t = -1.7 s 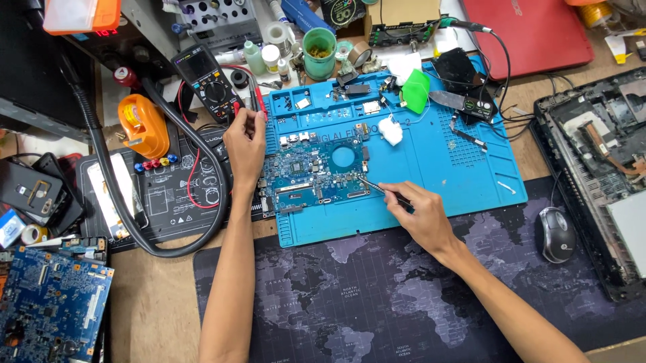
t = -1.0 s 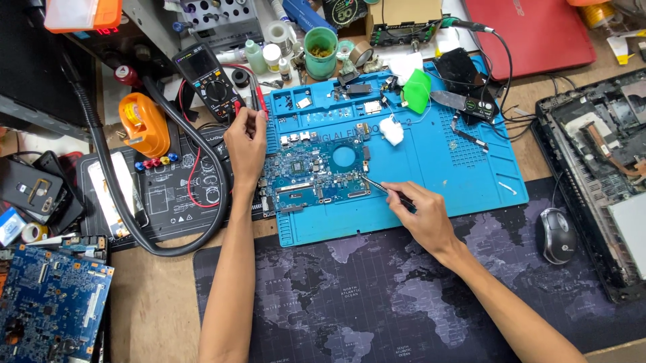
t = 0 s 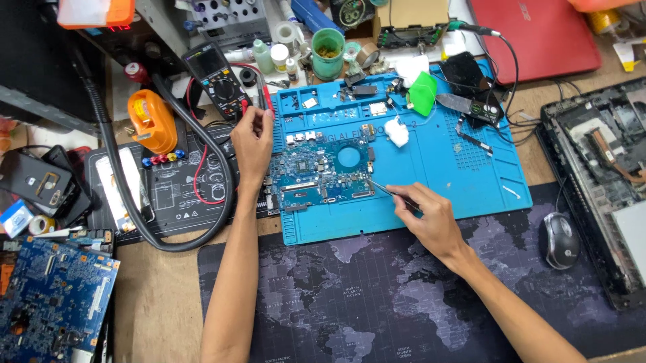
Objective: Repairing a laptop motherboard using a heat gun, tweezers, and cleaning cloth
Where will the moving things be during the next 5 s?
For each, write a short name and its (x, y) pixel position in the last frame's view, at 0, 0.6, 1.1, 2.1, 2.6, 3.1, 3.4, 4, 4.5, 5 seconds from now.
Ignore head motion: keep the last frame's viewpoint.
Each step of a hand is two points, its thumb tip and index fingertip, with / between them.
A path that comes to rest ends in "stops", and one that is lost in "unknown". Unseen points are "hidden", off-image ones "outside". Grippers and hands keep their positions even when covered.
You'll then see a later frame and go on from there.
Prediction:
black heat gun with hose: (50, 18) (50, 18) (50, 18) (50, 23) (287, 113) (350, 183) (353, 177) (323, 188) (173, 209) (130, 229)
metal tweezers: (396, 197) (313, 175) (275, 175) (354, 189) (436, 175) (385, 179) (394, 179) (380, 187) (349, 166) (341, 163)
blue laptop motherboard with round cutout: (323, 169) (323, 169) (323, 169) (323, 169) (323, 169) (323, 169) (323, 169) (323, 169) (323, 169) (308, 174)
left hand: (269, 110)/(272, 122) (187, 115)/(195, 128) (97, 77)/(60, 69) (70, 73)/(43, 76) (230, 137)/(236, 121) (332, 188)/(343, 179) (382, 251)/(382, 231) (323, 191)/(326, 183) (122, 207)/(124, 194) (72, 232)/(75, 223)
right hand: (397, 197)/(387, 189) (311, 186)/(307, 168) (276, 183)/(270, 166) (369, 191)/(344, 175) (431, 161)/(412, 164) (359, 194)/(362, 169) (363, 189)/(368, 160) (344, 195)/(347, 176) (332, 214)/(333, 171) (327, 205)/(326, 173)

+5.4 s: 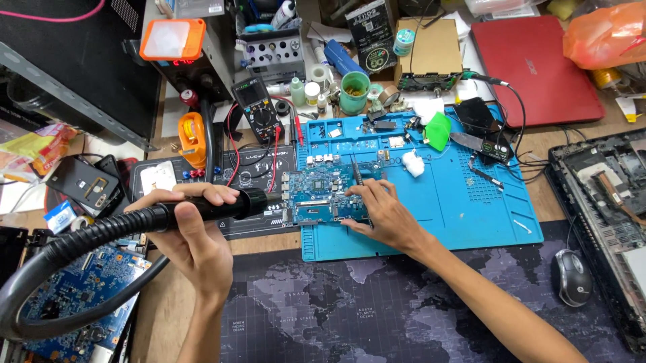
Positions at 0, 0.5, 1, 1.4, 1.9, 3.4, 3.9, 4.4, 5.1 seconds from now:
black heat gun with hose: (212, 209) (216, 205) (296, 193) (316, 152) (324, 141) (350, 157) (352, 158) (342, 153) (337, 142)
metal tweezers: (361, 188) (364, 182) (425, 181) (416, 160) (413, 144) (403, 202) (403, 201) (404, 201) (425, 142)
blue laptop motherboard with round cutout: (332, 191) (326, 184) (341, 173) stops
left hand: (183, 206)/(177, 198) (182, 203)/(177, 195) (280, 190)/(281, 179) (291, 136)/(293, 131) (314, 124)/(315, 123) (369, 156)/(367, 153) (369, 158)/(367, 155) (354, 150)/(354, 142) (336, 127)/(339, 123)
right hand: (343, 223)/(348, 194) (344, 212)/(345, 178) (409, 173)/(400, 160) (400, 154)/(404, 144) (402, 148)/(399, 142) (387, 204)/(395, 202) (388, 203)/(395, 201) (387, 203)/(395, 200) (417, 147)/(418, 140)

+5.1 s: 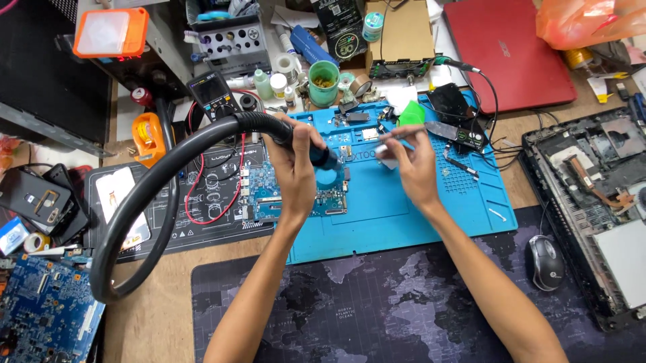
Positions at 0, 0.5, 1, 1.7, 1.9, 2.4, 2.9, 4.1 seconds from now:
black heat gun with hose: (301, 143) (308, 118) (308, 118) (291, 126) (310, 123) (303, 125) (269, 153) (317, 161)
metal tweezers: (398, 135) (382, 122) (381, 124) (379, 124) (379, 125) (384, 123) (379, 157) (370, 187)
left hand: (298, 127)/(301, 122) (305, 104)/(305, 98) (301, 105)/(299, 98) (281, 114)/(285, 106) (310, 111)/(311, 106) (299, 115)/(300, 107) (258, 139)/(262, 132) (325, 156)/(327, 149)
right hand: (390, 140)/(390, 133) (374, 126)/(376, 119) (373, 126)/(375, 120) (370, 127)/(375, 121) (370, 127)/(374, 122) (373, 124)/(377, 121) (393, 152)/(385, 153) (362, 191)/(359, 186)

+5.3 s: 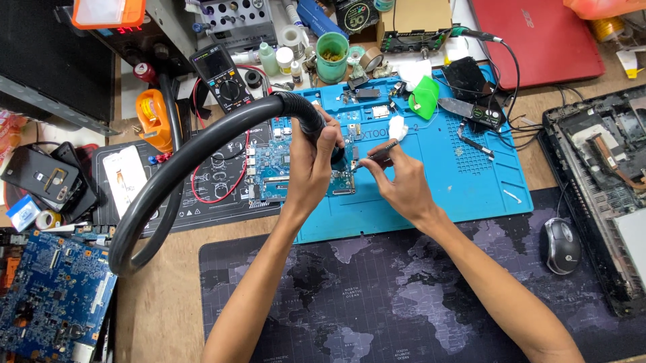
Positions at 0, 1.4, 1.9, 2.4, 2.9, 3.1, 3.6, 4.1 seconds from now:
metal tweezers: (376, 155) (390, 154) (392, 152) (392, 153) (393, 154) (392, 155) (388, 159) (386, 161)
left hand: (329, 126)/(333, 118) (335, 127)/(337, 121) (340, 130)/(339, 124) (338, 129)/(340, 121) (335, 129)/(337, 121) (338, 128)/(339, 120) stops
right hand: (362, 160)/(368, 156) (381, 159)/(380, 152) (385, 157)/(384, 150) (385, 156)/(384, 149) (384, 157)/(383, 151) (382, 157)/(381, 152) (378, 161)/(378, 155) (375, 162)/(376, 158)

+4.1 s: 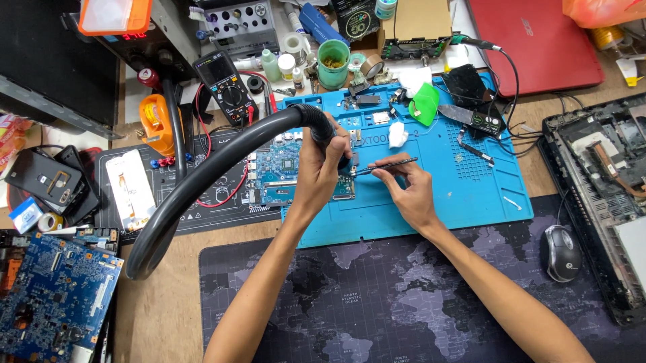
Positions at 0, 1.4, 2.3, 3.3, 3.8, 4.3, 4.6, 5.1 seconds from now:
black heat gun with hose: (327, 136) (317, 139) (326, 136) (327, 136) (327, 137) (328, 140) (336, 141) (365, 149)
metal tweezers: (385, 167) (389, 170) (377, 176) (377, 174) (379, 176) (397, 176) (414, 189) (414, 189)
left hand: (340, 136)/(342, 127) (326, 138)/(329, 129) (341, 137)/(342, 130) (341, 139)/(342, 131) (341, 139)/(342, 131) (342, 140)/(343, 132) (349, 142)/(350, 134) (377, 155)/(381, 134)
right hand: (374, 169)/(375, 165) (382, 170)/(383, 164) (368, 176)/(366, 172) (367, 175)/(367, 171) (367, 176)/(365, 171) (389, 167)/(386, 150) (389, 184)/(393, 163) (513, 234)/(529, 220)

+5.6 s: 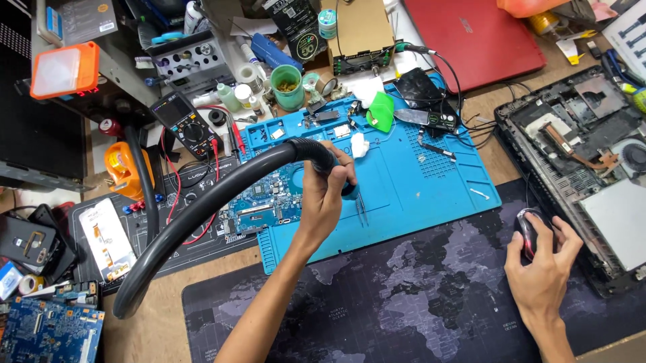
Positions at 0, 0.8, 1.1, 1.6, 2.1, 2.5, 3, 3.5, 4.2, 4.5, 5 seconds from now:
black heat gun with hose: (329, 166) (335, 166) (336, 165) (333, 163) (331, 163) (324, 162) (321, 163) (320, 162) stops
left hand: (338, 169)/(342, 154) (343, 170)/(348, 154) (345, 169)/(349, 155) (343, 169)/(346, 151) (339, 167)/(342, 149) (333, 166)/(337, 150) (329, 166)/(333, 153) (326, 165)/(332, 151) stops
right hand: (519, 236)/(529, 215) (523, 239)/(532, 217) (523, 239)/(531, 217) (524, 240)/(531, 217) (517, 238)/(531, 218) (509, 236)/(526, 218) (506, 236)/(523, 218) (505, 237)/(524, 218) (509, 239)/(522, 219) stops

